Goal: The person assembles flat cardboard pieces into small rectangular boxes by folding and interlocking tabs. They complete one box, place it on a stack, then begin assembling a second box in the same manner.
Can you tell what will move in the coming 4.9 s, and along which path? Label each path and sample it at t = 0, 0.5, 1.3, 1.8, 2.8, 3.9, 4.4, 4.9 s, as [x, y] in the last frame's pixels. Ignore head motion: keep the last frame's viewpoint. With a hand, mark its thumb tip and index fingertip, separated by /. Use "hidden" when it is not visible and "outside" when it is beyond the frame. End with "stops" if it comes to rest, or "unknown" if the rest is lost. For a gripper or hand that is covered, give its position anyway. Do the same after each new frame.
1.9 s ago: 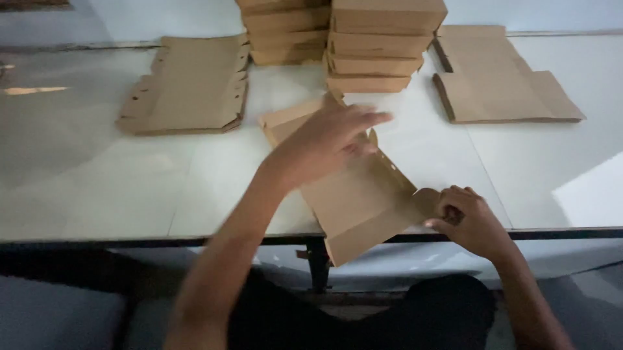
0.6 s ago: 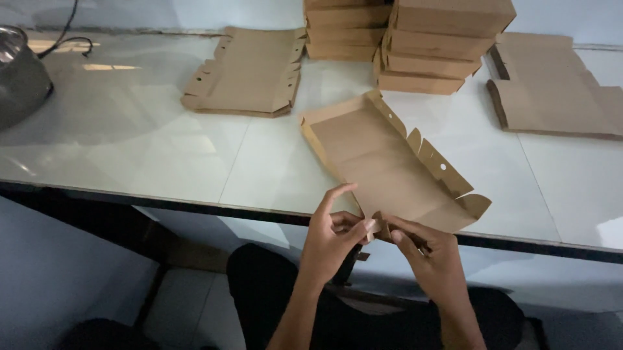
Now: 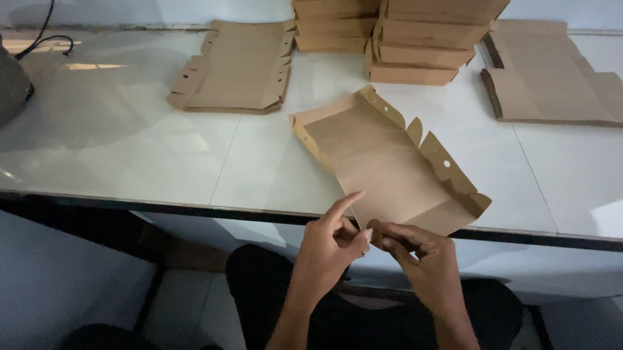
brown cardboard clamshell box: [386, 163] [380, 163] [378, 166] [380, 169] [381, 171] [363, 156] [361, 161] [375, 149]
left hand: [369, 233]/[365, 192] [373, 234]/[368, 191] [364, 231]/[364, 188] [363, 228]/[365, 194] [370, 226]/[362, 195] [446, 257]/[423, 219] [401, 239]/[399, 247] [398, 223]/[388, 227]
right hand: [382, 241]/[375, 225] [392, 240]/[377, 230] [377, 249]/[371, 221] [377, 248]/[372, 222] [380, 246]/[372, 227] [420, 201]/[426, 180] [429, 216]/[424, 216] [407, 229]/[418, 208]

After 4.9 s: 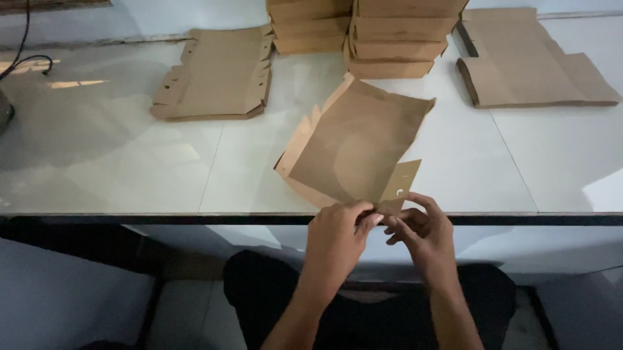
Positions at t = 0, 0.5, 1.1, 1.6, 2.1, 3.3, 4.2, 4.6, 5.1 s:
brown cardboard clamshell box: [352, 144] [374, 143] [385, 147] [384, 146] [382, 148] [379, 148] [367, 147] [358, 156] [358, 162]
left hand: [379, 214]/[371, 219] [381, 209]/[381, 212] [381, 209]/[380, 220] [387, 214]/[385, 213] [383, 214]/[387, 211] [410, 230]/[400, 206] [406, 217]/[406, 190] [411, 207]/[413, 176] [299, 176]/[305, 156]
right hand: [389, 219]/[399, 198] [392, 223]/[422, 194] [393, 224]/[399, 222] [397, 224]/[400, 220] [394, 230]/[398, 227] [404, 215]/[409, 214] [407, 203]/[414, 202] [423, 192]/[429, 179] [299, 126]/[299, 122]

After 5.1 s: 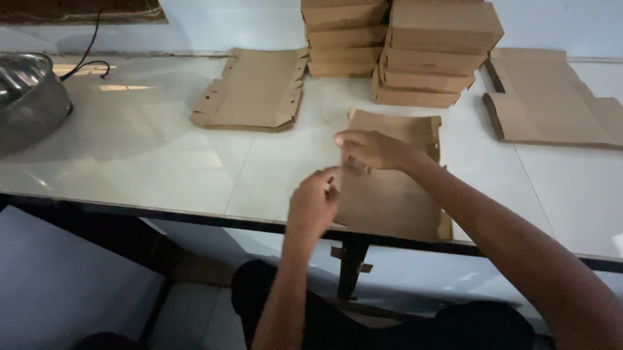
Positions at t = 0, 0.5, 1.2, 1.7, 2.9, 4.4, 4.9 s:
brown cardboard clamshell box: [391, 181] [391, 143] [414, 176] [421, 182] [407, 171] [422, 171] [426, 180]
left hand: [334, 188]/[340, 170] [339, 199]/[340, 184] [339, 171]/[348, 178] [340, 178]/[337, 191] [335, 175]/[342, 187] [352, 184]/[354, 190] [373, 198]/[360, 193]
right hand: [340, 141]/[337, 138] [344, 174]/[341, 174] [370, 179]/[375, 176] [383, 191]/[383, 187] [379, 179]/[384, 164] [376, 184]/[372, 186] [382, 199]/[380, 198]

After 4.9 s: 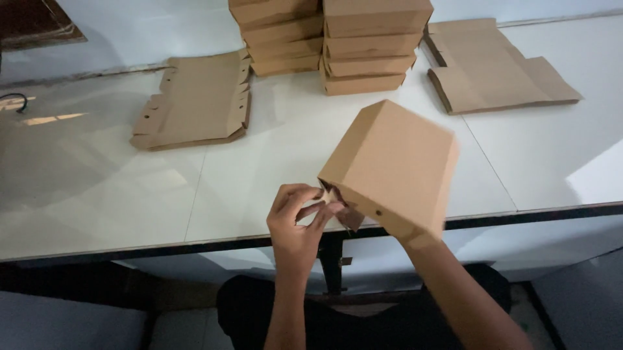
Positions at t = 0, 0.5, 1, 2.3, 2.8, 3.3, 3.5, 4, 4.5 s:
brown cardboard clamshell box: [389, 170] [389, 176] [379, 182] [315, 198] [310, 187] [323, 205] [328, 210] [330, 213] [324, 218]
left hand: [340, 200]/[326, 196] [348, 210]/[327, 173] [352, 235]/[321, 163] [387, 185]/[358, 208] [358, 159]/[358, 169] [380, 193]/[381, 190] [388, 193]/[383, 181] [383, 221]/[374, 181] [377, 209]/[369, 175]
right hand: [351, 196]/[349, 196] [348, 210]/[347, 206] [342, 221]/[341, 215] [399, 224]/[382, 183] [412, 223]/[405, 183] [400, 203]/[412, 177] [407, 199]/[411, 185] [413, 198]/[422, 183] [412, 200]/[421, 185]

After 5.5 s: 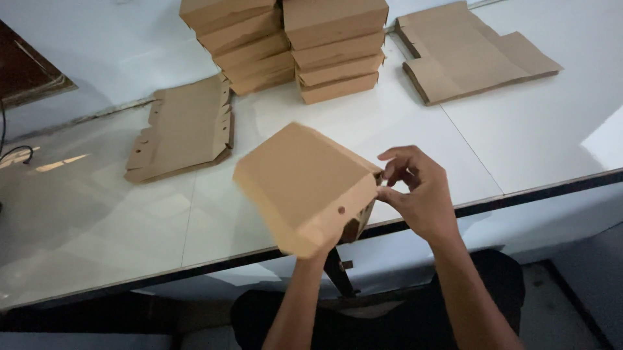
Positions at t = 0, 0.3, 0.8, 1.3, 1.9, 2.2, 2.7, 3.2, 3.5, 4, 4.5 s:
brown cardboard clamshell box: [308, 187] [309, 171] [314, 164] [314, 171] [310, 183] [308, 184] [304, 180] [315, 165] [346, 150] [356, 132] [359, 136]
left hand: [357, 199]/[357, 189] [358, 208]/[352, 179] [357, 165]/[351, 175] [350, 175]/[349, 181] [357, 179]/[359, 185] [357, 182]/[357, 173] [343, 167]/[345, 149] [345, 185]/[337, 146] [283, 150]/[257, 125] [296, 119]/[293, 117] [300, 136]/[299, 130]
right hand: [370, 190]/[380, 159] [365, 177]/[372, 158] [364, 178]/[363, 165] [376, 177]/[373, 170] [375, 185]/[373, 178] [365, 187]/[363, 180] [366, 180]/[358, 179] [376, 153]/[370, 139] [400, 100]/[404, 73] [308, 121]/[295, 69] [320, 130]/[309, 108]

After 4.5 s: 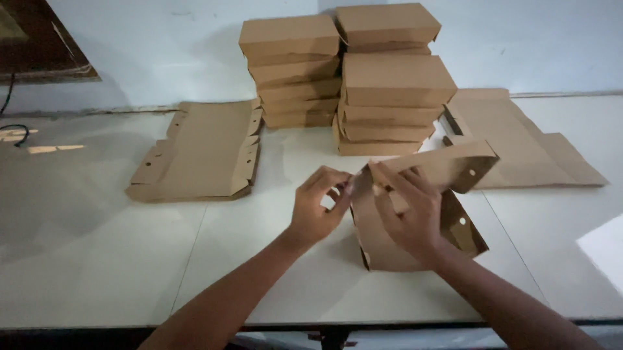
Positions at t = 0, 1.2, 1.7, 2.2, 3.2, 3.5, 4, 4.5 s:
brown cardboard clamshell box: [419, 202] [415, 217] [408, 210] [419, 214] [387, 230] [385, 228] [386, 217] [412, 186]
left hand: [352, 185]/[353, 180] [355, 211]/[347, 210] [355, 217]/[341, 204] [370, 230]/[361, 199] [335, 194]/[335, 159] [338, 194]/[353, 184] [351, 209]/[358, 180] [356, 184]/[358, 173]
right hand: [380, 187]/[375, 164] [375, 210]/[403, 186] [359, 209]/[362, 192] [373, 202]/[381, 197] [412, 232]/[463, 179] [449, 225]/[437, 203] [451, 221]/[437, 190] [461, 193]/[454, 197]

